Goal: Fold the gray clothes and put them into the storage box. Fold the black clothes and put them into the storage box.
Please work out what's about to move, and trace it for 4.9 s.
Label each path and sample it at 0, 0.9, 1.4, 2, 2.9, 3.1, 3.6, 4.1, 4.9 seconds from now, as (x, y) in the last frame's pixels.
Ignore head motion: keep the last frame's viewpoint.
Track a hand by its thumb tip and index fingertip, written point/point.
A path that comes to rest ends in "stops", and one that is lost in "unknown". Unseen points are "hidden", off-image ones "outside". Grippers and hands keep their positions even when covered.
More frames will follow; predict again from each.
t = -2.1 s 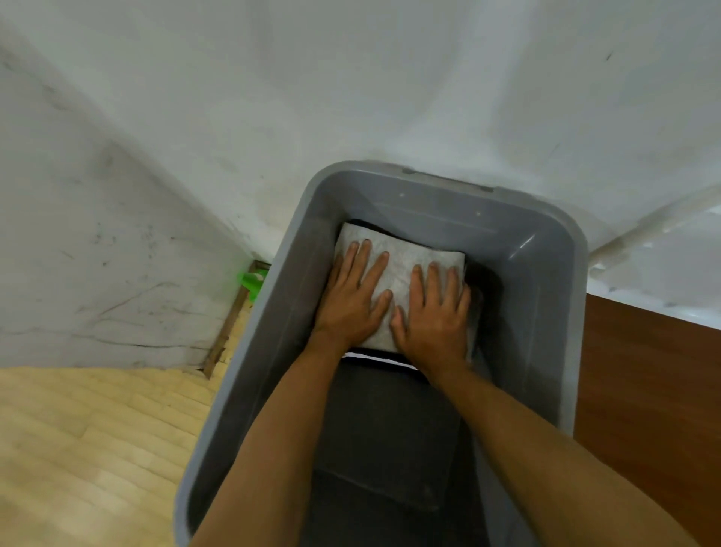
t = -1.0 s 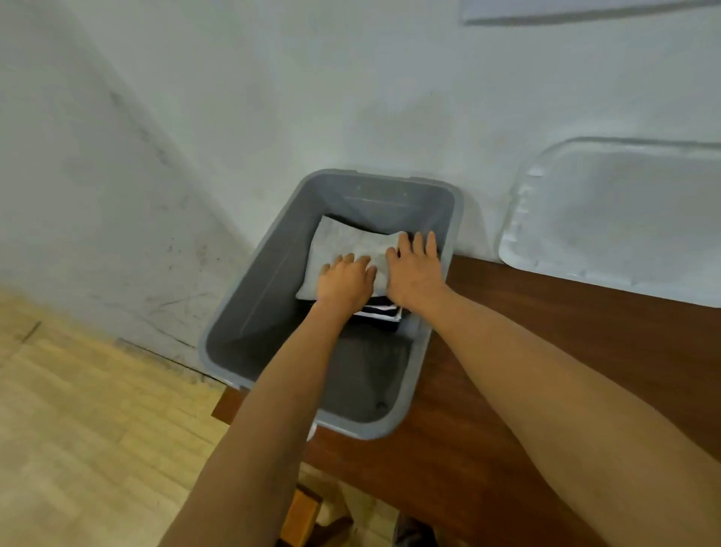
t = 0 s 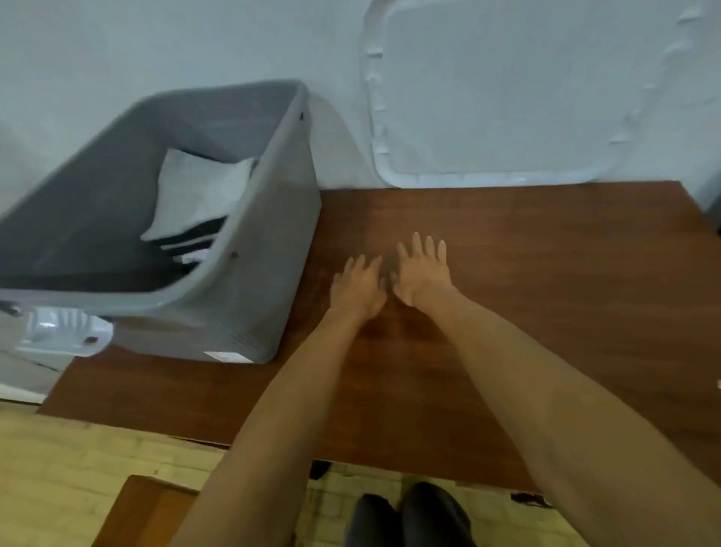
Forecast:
black sleeveless top: hidden outside outside outside outside outside outside outside (245, 527)
left hand: (382, 276)/(376, 256) (282, 464)/(280, 428) outside outside outside outside outside outside (90, 503)/(115, 472)
right hand: (391, 270)/(400, 241) (289, 451)/(294, 419) outside outside outside outside outside outside (267, 390)/(300, 355)

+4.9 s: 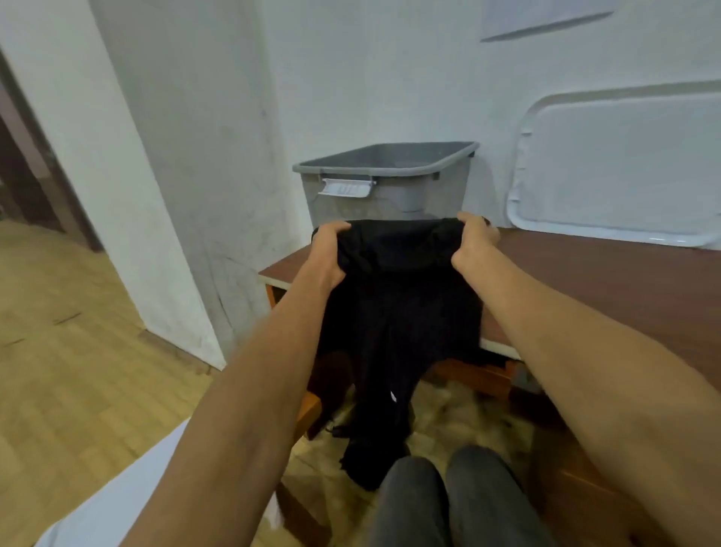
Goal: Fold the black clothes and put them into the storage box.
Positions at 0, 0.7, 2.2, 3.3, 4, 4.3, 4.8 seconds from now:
black sleeveless top: (397, 316) (611, 323) (580, 337) (577, 344) (577, 335) (576, 332) (573, 328)
left hand: (355, 230)/(362, 232) (557, 222)/(539, 224) (541, 247)/(549, 248) (539, 256)/(530, 247) (543, 248)/(533, 239) (543, 246)/(533, 238) (538, 246)/(530, 252)
right hand: (451, 217)/(466, 220) outside (660, 259)/(659, 244) (627, 258)/(641, 256) (636, 259)/(655, 253) (635, 257)/(653, 251) (634, 252)/(649, 250)

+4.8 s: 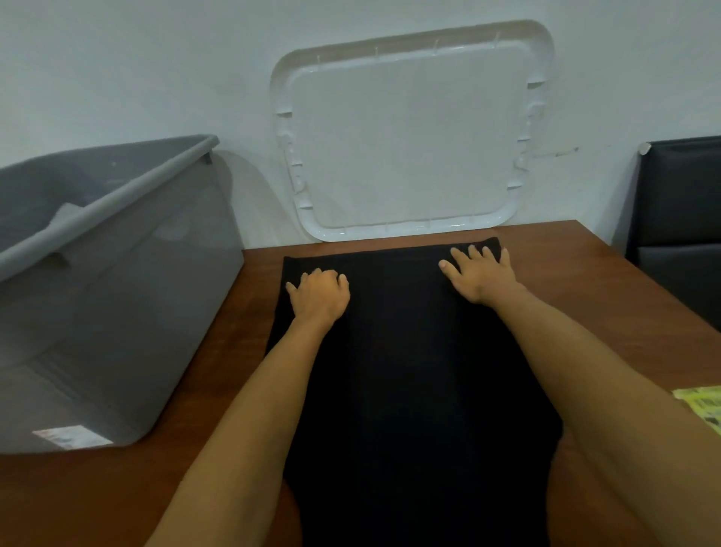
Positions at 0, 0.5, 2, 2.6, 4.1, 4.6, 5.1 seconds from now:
black sleeveless top: (411, 395) (411, 395) (410, 428) (402, 399) (429, 421) (420, 465) (421, 458)
left hand: (341, 278)/(335, 284) (352, 370)/(335, 346) (447, 483)/(430, 427) (485, 437)/(479, 402) (419, 484)/(431, 472) outside outside
right hand: (444, 261)/(456, 248) (455, 339)/(472, 308) (529, 439)/(532, 435) (497, 387)/(511, 398) (569, 466)/(601, 426) outside outside/(559, 522)

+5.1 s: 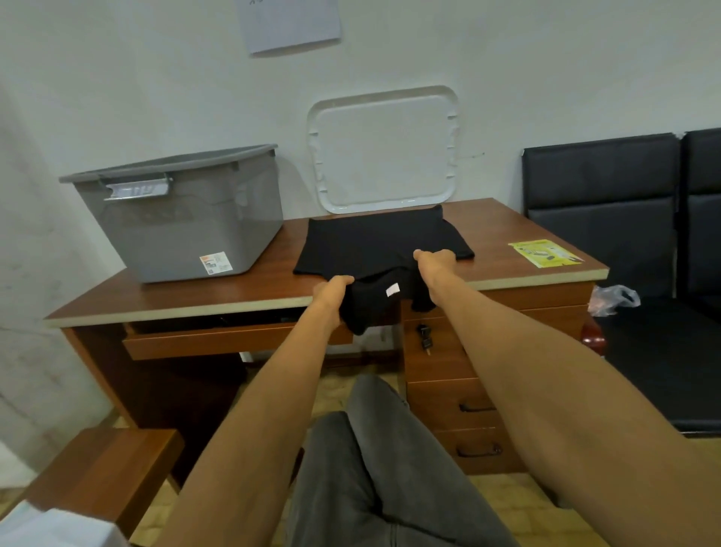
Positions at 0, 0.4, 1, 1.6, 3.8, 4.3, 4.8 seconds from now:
black sleeveless top: (381, 254) (375, 236) (376, 230) (379, 232) hidden (376, 220) (376, 224)
left hand: (355, 280)/(345, 286) (339, 240)/(326, 243) (344, 236)/(334, 234) (340, 216)/(331, 221) unknown
right hand: (416, 253)/(431, 257) (410, 218)/(425, 219) (406, 217)/(407, 223) (398, 220)/(399, 214) unknown

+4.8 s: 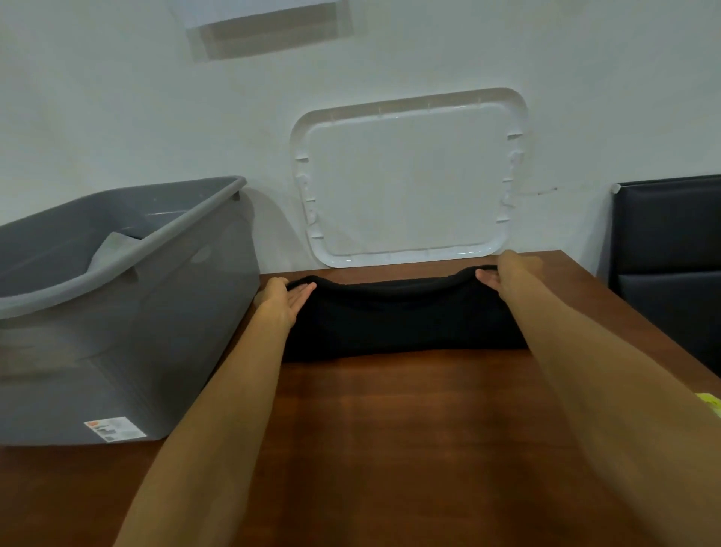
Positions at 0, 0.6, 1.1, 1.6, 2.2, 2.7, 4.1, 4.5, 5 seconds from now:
black sleeveless top: (397, 318) (398, 312) (399, 313) (402, 345) (407, 381) (405, 382) (477, 374) (496, 375) (487, 374)
left hand: (293, 284)/(298, 287) (331, 288)/(337, 281) (387, 305)/(378, 288) (386, 336)/(372, 313) (336, 376)/(334, 357) (272, 365)/(251, 367) (463, 296)/(454, 292) (508, 317)/(500, 309) (493, 348)/(484, 329)
right hand: (493, 258)/(498, 259) (457, 277)/(459, 269) (391, 298)/(400, 282) (392, 325)/(411, 304) (348, 373)/(371, 355) (262, 434)/(280, 398) (513, 366)/(498, 353) (558, 384)/(538, 366) (544, 360)/(552, 348)

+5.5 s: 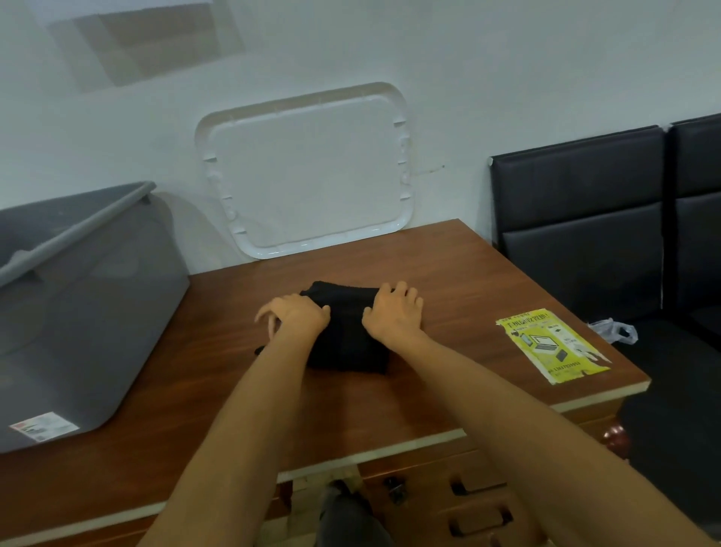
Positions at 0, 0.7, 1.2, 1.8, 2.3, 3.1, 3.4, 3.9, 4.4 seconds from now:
black sleeveless top: (344, 327) (327, 356) (267, 308) (240, 205) (135, 131) (36, 255) (25, 251) (51, 271) (51, 271)
left hand: (327, 309)/(288, 321) (292, 342)/(282, 349) (228, 294)/(228, 302) (208, 196)/(213, 204) (93, 119)/(102, 134) outside (36, 260)/(32, 235) (61, 276)/(53, 260) (59, 273)/(53, 261)
right hand: (368, 308)/(386, 294) (354, 322)/(360, 326) (293, 272)/(302, 274) (256, 177)/(272, 182) (160, 105)/(180, 118) (63, 235)/(93, 237) (33, 241)/(48, 225) (67, 279)/(95, 260) (64, 275)/(93, 259)

